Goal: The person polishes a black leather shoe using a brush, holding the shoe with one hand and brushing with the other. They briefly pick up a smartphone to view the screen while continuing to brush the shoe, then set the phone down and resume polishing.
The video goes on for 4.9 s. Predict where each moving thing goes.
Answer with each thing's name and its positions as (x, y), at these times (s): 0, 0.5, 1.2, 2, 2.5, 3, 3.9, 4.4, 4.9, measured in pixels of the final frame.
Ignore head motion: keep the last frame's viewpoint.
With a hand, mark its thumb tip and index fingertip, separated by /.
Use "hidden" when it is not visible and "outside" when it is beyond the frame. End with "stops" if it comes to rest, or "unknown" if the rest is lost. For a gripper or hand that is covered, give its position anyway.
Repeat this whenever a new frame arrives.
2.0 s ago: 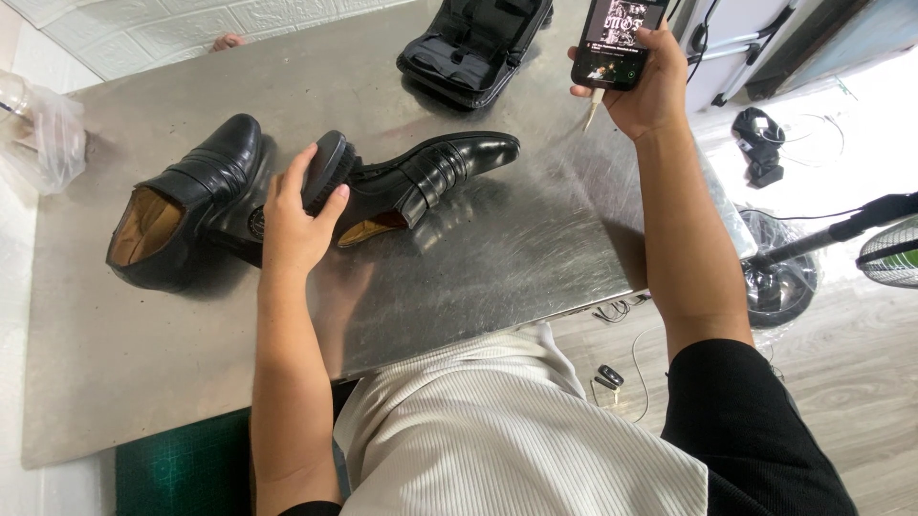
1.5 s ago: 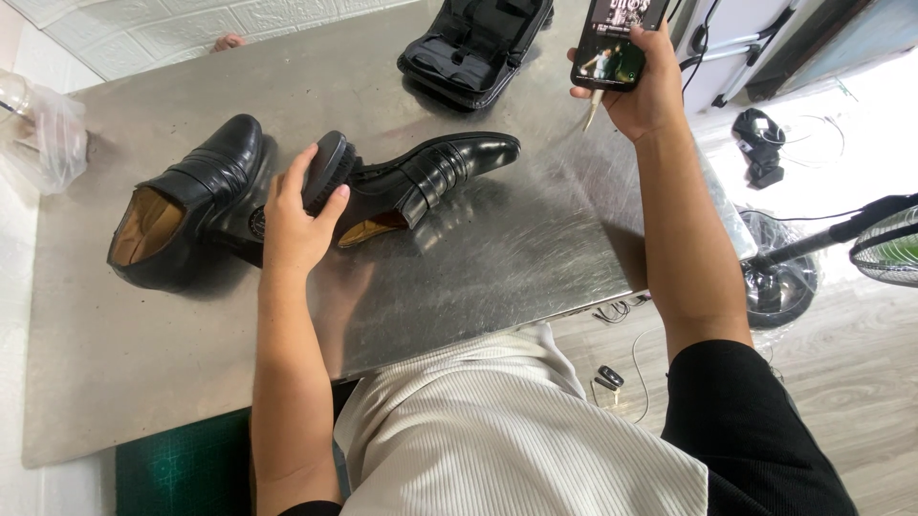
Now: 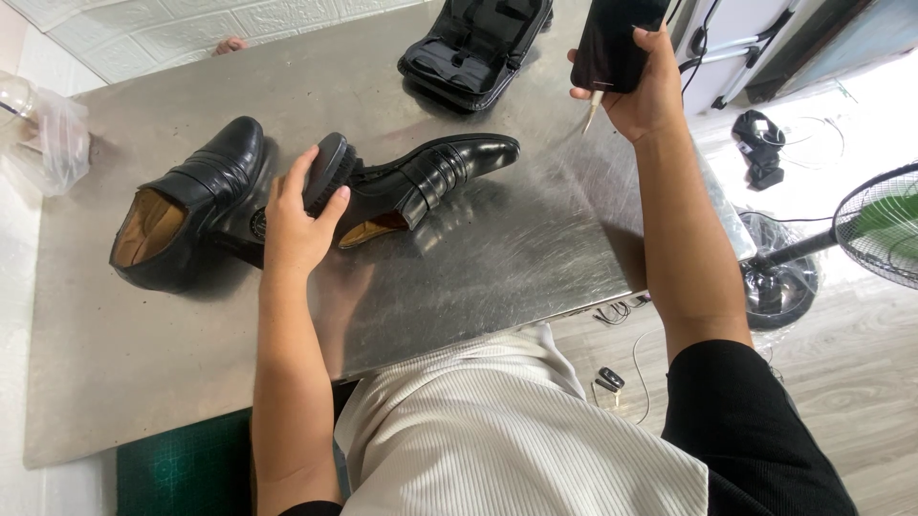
blue smartphone with charging cable: (617, 37) (617, 37) (618, 38) (637, 42) (637, 43) (639, 42) (638, 42) (641, 47) (642, 29)
right hand: (634, 33)/(620, 16) (634, 33)/(623, 15) (636, 33)/(622, 16) outside/(627, 22) (671, 5)/(627, 23) (652, 9)/(627, 26) (665, 6)/(632, 27) (649, 7)/(629, 33) (689, 16)/(638, 4)

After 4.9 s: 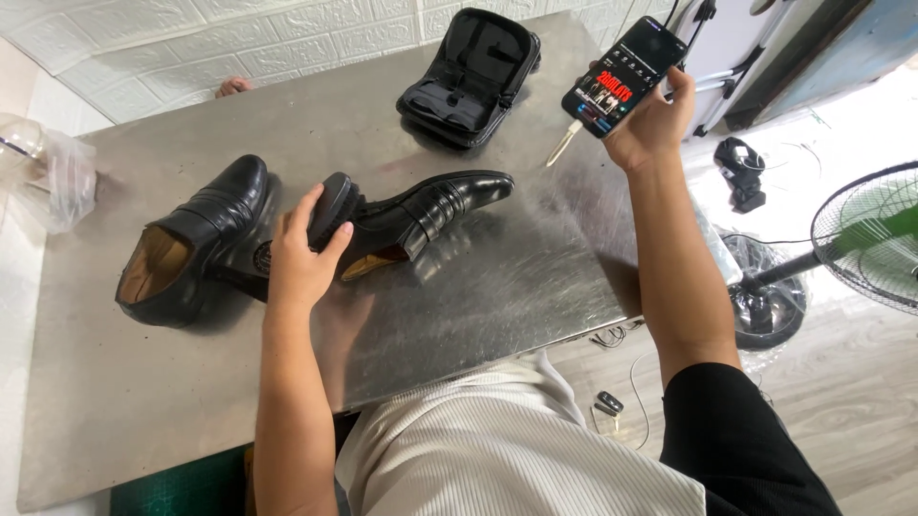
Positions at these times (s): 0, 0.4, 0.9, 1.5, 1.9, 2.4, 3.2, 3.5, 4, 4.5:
blue smartphone with charging cable: (624, 77) (635, 79) (650, 60) (643, 49) (608, 24) (553, 48) (547, 58) (559, 64) (559, 64) hidden
open black zip case: (468, 79) (468, 79) (468, 79) (468, 79) (468, 79) (468, 79) (468, 79) (467, 79) (484, 81) (528, 83)
right hand: (666, 67)/(620, 56) (689, 55)/(618, 51) (682, 43)/(625, 45) (685, 23)/(617, 21) (598, 33)/(628, 11) (541, 74)/(565, 26) (541, 80)/(551, 21) (517, 71)/(536, 77) (530, 99)/(528, 105) (576, 107)/(567, 111)

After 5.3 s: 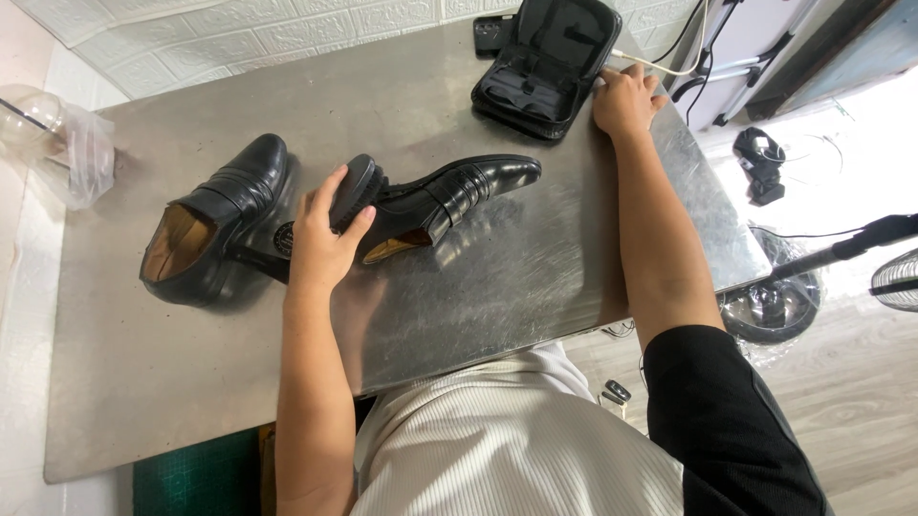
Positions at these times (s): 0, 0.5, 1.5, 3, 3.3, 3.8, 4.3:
black leather loafer: (427, 205) (427, 205) (427, 205) (407, 207) (424, 198) (441, 142) (411, 128)
black oval shoe brush: (357, 189) (355, 189) (357, 188) (454, 180) (467, 164) (477, 148) (458, 225)
left hand: (369, 209)/(345, 168) (368, 208)/(343, 167) (364, 204)/(348, 168) (411, 244)/(363, 168) (392, 222)/(360, 174) (388, 198)/(400, 177) (391, 231)/(414, 207)
right hand: (601, 82)/(596, 82) (607, 65)/(612, 74) (582, 103)/(591, 87) (456, 217)/(456, 161) (460, 197)/(465, 131) (465, 182)/(488, 109) (460, 261)/(457, 192)

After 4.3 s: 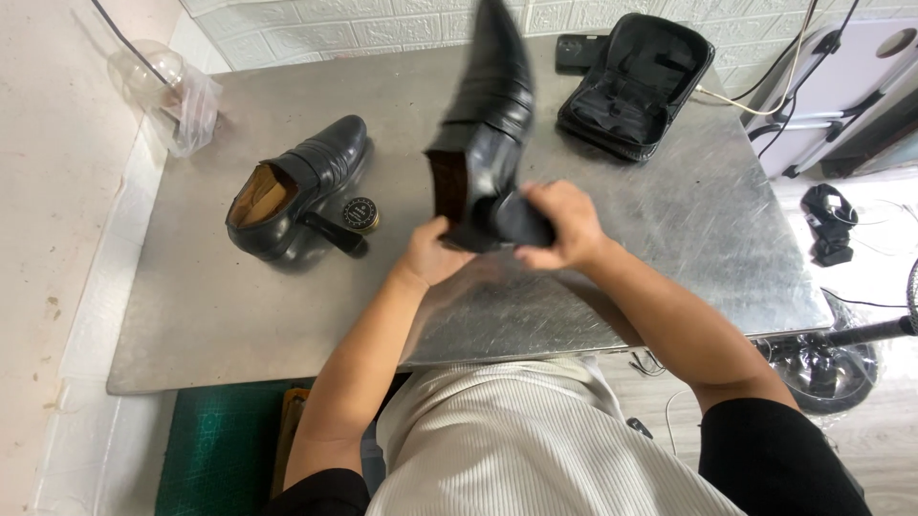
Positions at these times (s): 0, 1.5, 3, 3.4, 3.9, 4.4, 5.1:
black leather loafer: (485, 129) (504, 148) (479, 157) (477, 157) (498, 172) (526, 205) (503, 173)
black oval shoe brush: (519, 222) (543, 192) (533, 178) (550, 168) (573, 133) (569, 133) (562, 151)
left hand: (452, 220)/(476, 202) (426, 207)/(484, 209) (464, 263)/(473, 215) (428, 204)/(476, 193) (449, 209)/(467, 183) (492, 232)/(500, 201) (485, 240)/(465, 175)
right hand: (515, 257)/(524, 191) (525, 230)/(549, 185) (533, 212)/(554, 150) (536, 204)/(550, 174) (566, 161)/(569, 127) (558, 151)/(587, 113) (559, 171)/(571, 145)

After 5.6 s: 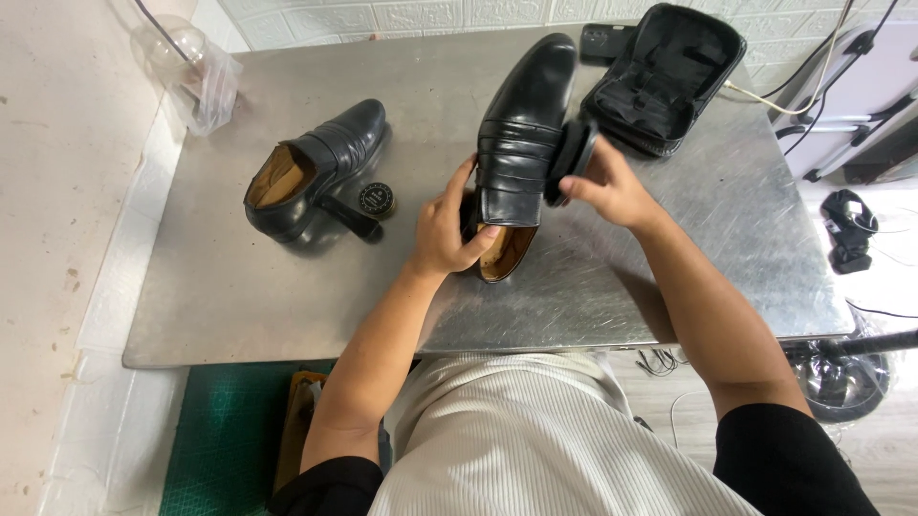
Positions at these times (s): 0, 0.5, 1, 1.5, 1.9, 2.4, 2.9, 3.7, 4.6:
black leather loafer: (518, 153) (513, 150) (503, 147) (484, 146) (490, 145) (484, 127) (472, 125) (470, 134) (486, 130)
black oval shoe brush: (571, 161) (563, 168) (558, 167) (519, 216) (530, 200) (532, 206) (543, 161) (521, 208) (544, 172)
left hand: (501, 230)/(478, 158) (500, 228)/(472, 157) (475, 213)/(464, 154) (429, 164)/(474, 146) (436, 161)/(480, 153) (460, 176)/(459, 165) (462, 187)/(457, 155) (472, 194)/(465, 165) (474, 210)/(449, 147)
right hand: (551, 190)/(554, 153) (549, 195)/(548, 168) (549, 203)/(550, 157) (521, 242)/(526, 178) (525, 226)/(547, 167) (524, 236)/(519, 190) (538, 192)/(547, 150) (517, 235)/(521, 172) (542, 184)/(538, 160)

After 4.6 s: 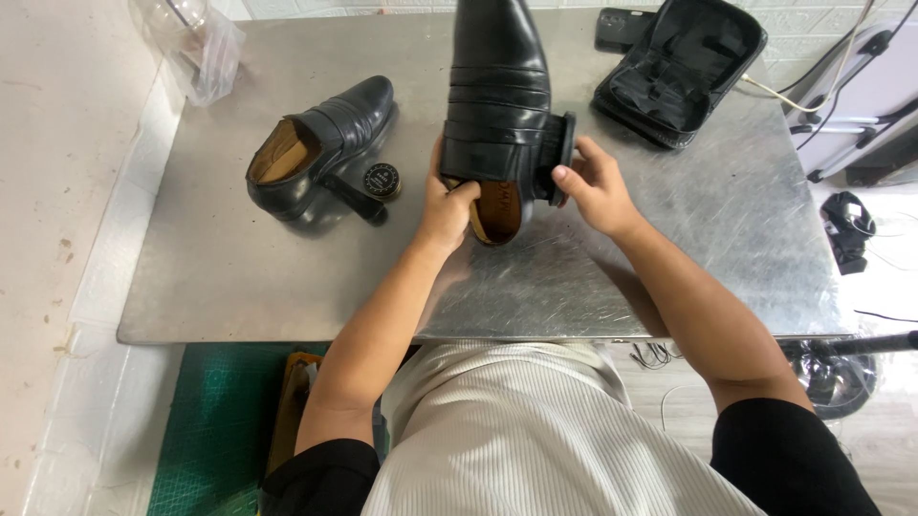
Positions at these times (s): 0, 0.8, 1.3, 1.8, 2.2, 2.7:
black leather loafer: (498, 112) (505, 130) (503, 128) (498, 122) (472, 122) (473, 119)
black oval shoe brush: (555, 158) (587, 105) (524, 134) (544, 144) (527, 197) (528, 202)
left hand: (481, 195)/(458, 128) (468, 172)/(476, 155) (463, 169)/(456, 117) (462, 169)/(458, 128) (450, 162)/(464, 142) (443, 147)/(460, 140)
right hand: (553, 170)/(550, 145) (581, 142)/(609, 71) (527, 172)/(544, 96) (532, 188)/(556, 113) (521, 228)/(534, 162) (523, 230)/(550, 166)

